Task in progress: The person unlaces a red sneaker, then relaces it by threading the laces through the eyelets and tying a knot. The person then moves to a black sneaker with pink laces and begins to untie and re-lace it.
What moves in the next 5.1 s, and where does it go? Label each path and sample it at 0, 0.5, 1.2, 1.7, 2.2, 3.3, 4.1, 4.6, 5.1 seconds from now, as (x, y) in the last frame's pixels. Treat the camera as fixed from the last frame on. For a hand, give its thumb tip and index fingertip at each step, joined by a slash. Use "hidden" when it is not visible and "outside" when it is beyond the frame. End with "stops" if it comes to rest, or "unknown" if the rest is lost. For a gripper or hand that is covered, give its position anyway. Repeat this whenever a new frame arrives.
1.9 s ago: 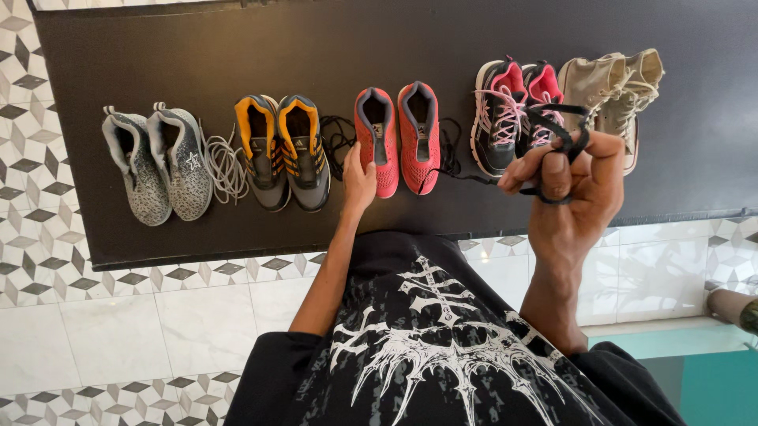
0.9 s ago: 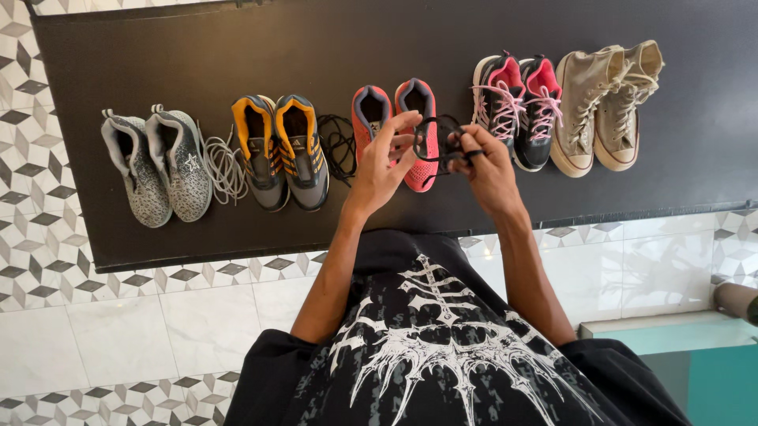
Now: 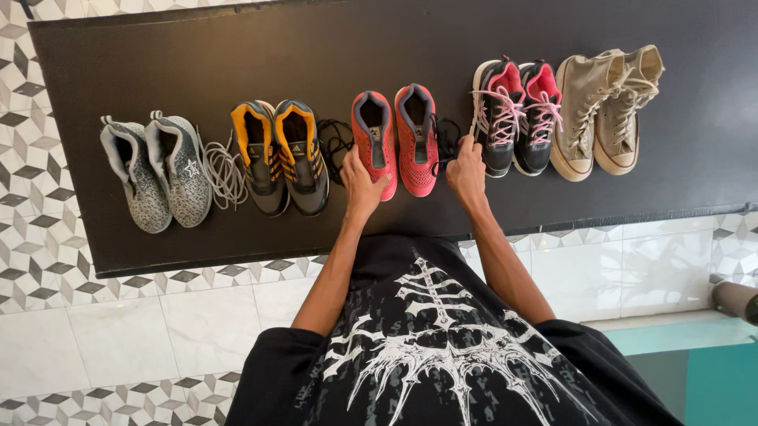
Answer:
black shoelace: (448, 142) (472, 131) stops
red sneaker: (375, 144) (376, 147) (394, 144) (407, 142) (420, 141) stops
red sneaker: (417, 140) (414, 143) (435, 138) (456, 137) (473, 136) stops
black sneaker with pink laces: (538, 118) (538, 118) (538, 118) (538, 118) (538, 118) (510, 126) (495, 125) (495, 128) (486, 130)
left hand: (389, 175)/(354, 143) (392, 184)/(361, 145) (392, 182)/(360, 144) (391, 181)/(358, 144) (396, 160)/(385, 139) (442, 162)/(436, 138) (460, 126)/(462, 118) (463, 125)/(461, 122) (450, 125)/(446, 122)
right hand: (457, 160)/(461, 140) (418, 159)/(445, 135) (410, 165)/(440, 134) (408, 165)/(437, 135) (475, 152)/(482, 142) (492, 133)/(491, 136) (472, 131)/(473, 109) (470, 126)/(471, 121) (477, 120)/(476, 117)

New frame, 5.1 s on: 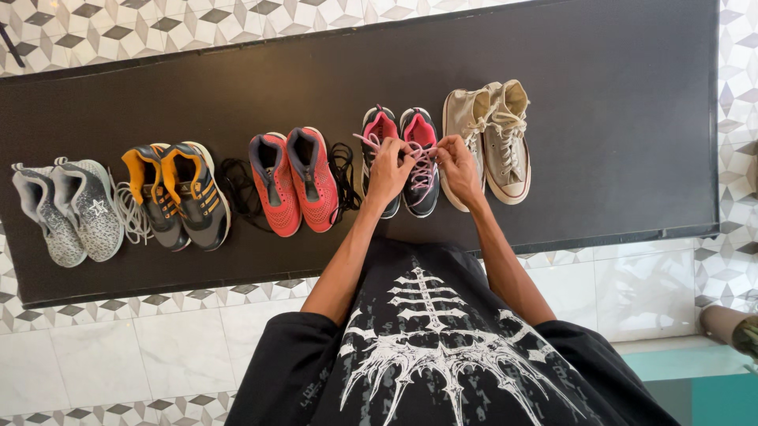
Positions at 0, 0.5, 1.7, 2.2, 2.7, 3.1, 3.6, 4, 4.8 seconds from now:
black sneaker with pink laces: (419, 163) (417, 168) (431, 169) (430, 166) (439, 192) (432, 204) (432, 209) (432, 214) (438, 209)
left hand: (411, 154)/(408, 151) (407, 152)/(406, 156) (433, 167)/(432, 156) (435, 171)/(429, 164) (432, 185)/(426, 166) (436, 185)/(433, 177) (422, 188)/(418, 167) (432, 186)/(427, 178) (337, 159)/(344, 151)
right hand: (439, 149)/(438, 146) (429, 159)/(431, 142) (439, 158)/(447, 166) (449, 162)/(449, 166) (470, 172)/(465, 178) (460, 180)/(458, 186) (459, 185)/(456, 190) (458, 189)/(456, 195) (473, 187)/(466, 194)

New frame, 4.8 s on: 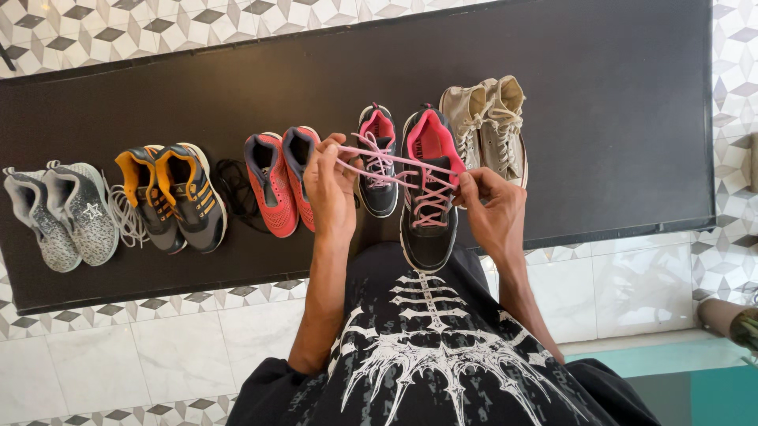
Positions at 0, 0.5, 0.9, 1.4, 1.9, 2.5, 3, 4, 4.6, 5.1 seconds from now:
black sneaker with pink laces: (430, 189) (436, 180) (438, 184) (438, 180) (424, 176) (414, 173) stops
left hand: (328, 148)/(336, 141) (388, 166)/(387, 151) (425, 172)/(418, 165) (401, 193)/(392, 193) (429, 205)/(416, 169) (428, 197)/(408, 161) (417, 188)/(404, 158) (415, 191)/(400, 161) (423, 197)/(407, 162) (419, 191)/(394, 158)
right hand: (464, 173)/(458, 182) (465, 170)/(461, 176) (468, 170)/(464, 178) (475, 166)/(468, 175) (456, 166)/(455, 174) (429, 172)/(434, 163) (452, 164)/(460, 151) (477, 161)/(481, 159) (418, 171)/(422, 157) (446, 157)/(442, 150)

